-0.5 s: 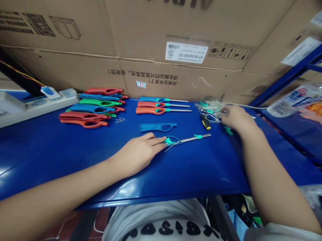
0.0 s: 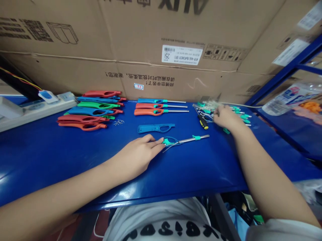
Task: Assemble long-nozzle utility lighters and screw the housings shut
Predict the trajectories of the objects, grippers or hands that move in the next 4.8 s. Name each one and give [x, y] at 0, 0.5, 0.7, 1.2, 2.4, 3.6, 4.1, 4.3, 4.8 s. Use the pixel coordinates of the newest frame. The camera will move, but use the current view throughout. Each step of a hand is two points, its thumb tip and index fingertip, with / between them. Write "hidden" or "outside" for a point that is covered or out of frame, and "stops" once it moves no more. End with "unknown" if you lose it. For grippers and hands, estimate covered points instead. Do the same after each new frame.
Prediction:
clear lighter fuel tank: hidden hidden [215, 113] [203, 112] [163, 146] [155, 136] [157, 139] stops
left hand: [148, 152]/[165, 147] [157, 150]/[166, 142] [157, 149]/[165, 141] [158, 147]/[165, 140] [167, 150]/[171, 145] [163, 138]/[162, 141] [163, 142]/[163, 142] [163, 143]/[165, 141] [163, 143]/[166, 140]
right hand: [215, 116]/[214, 114] [214, 118]/[212, 115] [213, 118]/[211, 117] [201, 115]/[199, 114] [175, 137]/[173, 139] [173, 152]/[170, 151] [169, 142]/[170, 141] [170, 140]/[171, 141] [171, 139]/[169, 141]

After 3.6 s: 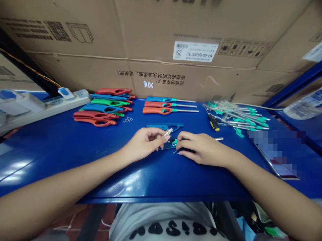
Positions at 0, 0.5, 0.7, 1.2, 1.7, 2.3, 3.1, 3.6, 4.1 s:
clear lighter fuel tank: [163, 135] [165, 138] [164, 140] [164, 140] [164, 140] [165, 141] stops
left hand: [172, 137]/[170, 141] [171, 142]/[171, 142] [171, 143]/[173, 141] [171, 143]/[174, 140] [171, 143]/[174, 141] stops
right hand: [181, 153]/[178, 152] [178, 142]/[178, 141] [179, 140]/[179, 141] [180, 139]/[177, 141] [179, 139]/[178, 141] [178, 140]/[178, 143] [176, 144]/[178, 144] stops

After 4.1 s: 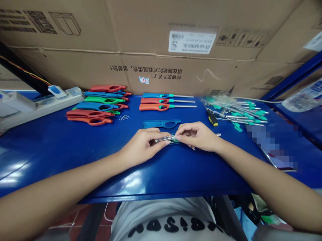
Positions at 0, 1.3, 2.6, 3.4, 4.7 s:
left hand: [169, 142]/[174, 138] [170, 140]/[173, 140] [165, 140]/[166, 137] [162, 142]/[166, 142] [163, 142]/[165, 140]
right hand: [175, 140]/[175, 140] [175, 134]/[177, 137] [176, 129]/[175, 132] [177, 142]/[168, 141] [177, 142]/[168, 139]

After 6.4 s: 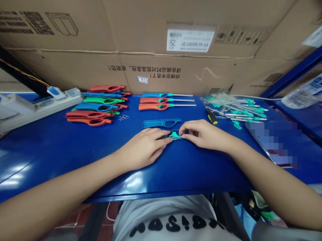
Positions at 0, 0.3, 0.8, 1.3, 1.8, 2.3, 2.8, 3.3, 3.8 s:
left hand: [165, 147]/[175, 141] [161, 145]/[174, 140] [159, 143]/[173, 140] stops

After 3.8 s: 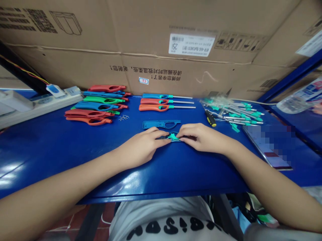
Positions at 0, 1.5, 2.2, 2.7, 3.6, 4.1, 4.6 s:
blue lighter body with long metal nozzle: [173, 138] [173, 140] [173, 139] [173, 139] [172, 139] [172, 135] [172, 130]
blue housing cover half: [162, 125] [168, 134] [167, 137] [167, 137] [167, 137] [167, 133] [168, 129]
left hand: [157, 144]/[173, 142] [162, 141]/[165, 134] [162, 142]/[165, 136] [163, 143]/[166, 136] [161, 143]/[163, 136] [163, 139]/[165, 134] [162, 133]/[165, 128]
right hand: [181, 140]/[176, 142] [176, 140]/[174, 130] [175, 142]/[174, 134] [175, 143]/[175, 135] [175, 143]/[174, 134] [177, 137]/[181, 135] [180, 133]/[182, 130]

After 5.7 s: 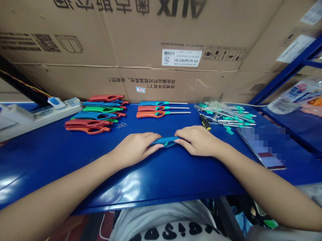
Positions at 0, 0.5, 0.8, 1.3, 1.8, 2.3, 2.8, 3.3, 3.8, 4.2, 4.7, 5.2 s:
blue lighter body with long metal nozzle: [168, 141] [168, 142] [168, 141] [166, 128] [166, 137] [165, 137] [166, 142] [169, 143] [172, 143] [172, 144] [170, 148] [169, 148]
blue housing cover half: [163, 141] [163, 141] [165, 141] [159, 128] [159, 137] [159, 137] [159, 143] [162, 142] [164, 143] [165, 144] [166, 148] [165, 148]
black and yellow screwdriver: [205, 122] [205, 122] [205, 122] [205, 122] [205, 122] [205, 122] [205, 122] [205, 122] [205, 121] [212, 105] [138, 118] [135, 120]
left hand: [162, 148]/[161, 140] [162, 147]/[163, 138] [163, 146]/[163, 143] [153, 134]/[154, 129] [158, 143]/[160, 136] [159, 142]/[157, 142] [158, 148]/[154, 148] [160, 149]/[162, 136] [156, 149]/[159, 139] [156, 149]/[159, 144] [161, 155]/[163, 148] [160, 156]/[164, 147]
right hand: [176, 140]/[180, 142] [173, 147]/[167, 139] [175, 142]/[168, 140] [187, 128]/[185, 125] [177, 138]/[172, 131] [176, 138]/[177, 136] [174, 144]/[178, 144] [181, 143]/[187, 142] [201, 126]/[205, 122] [205, 109]/[204, 108] [145, 121]/[142, 117] [142, 123]/[137, 118]

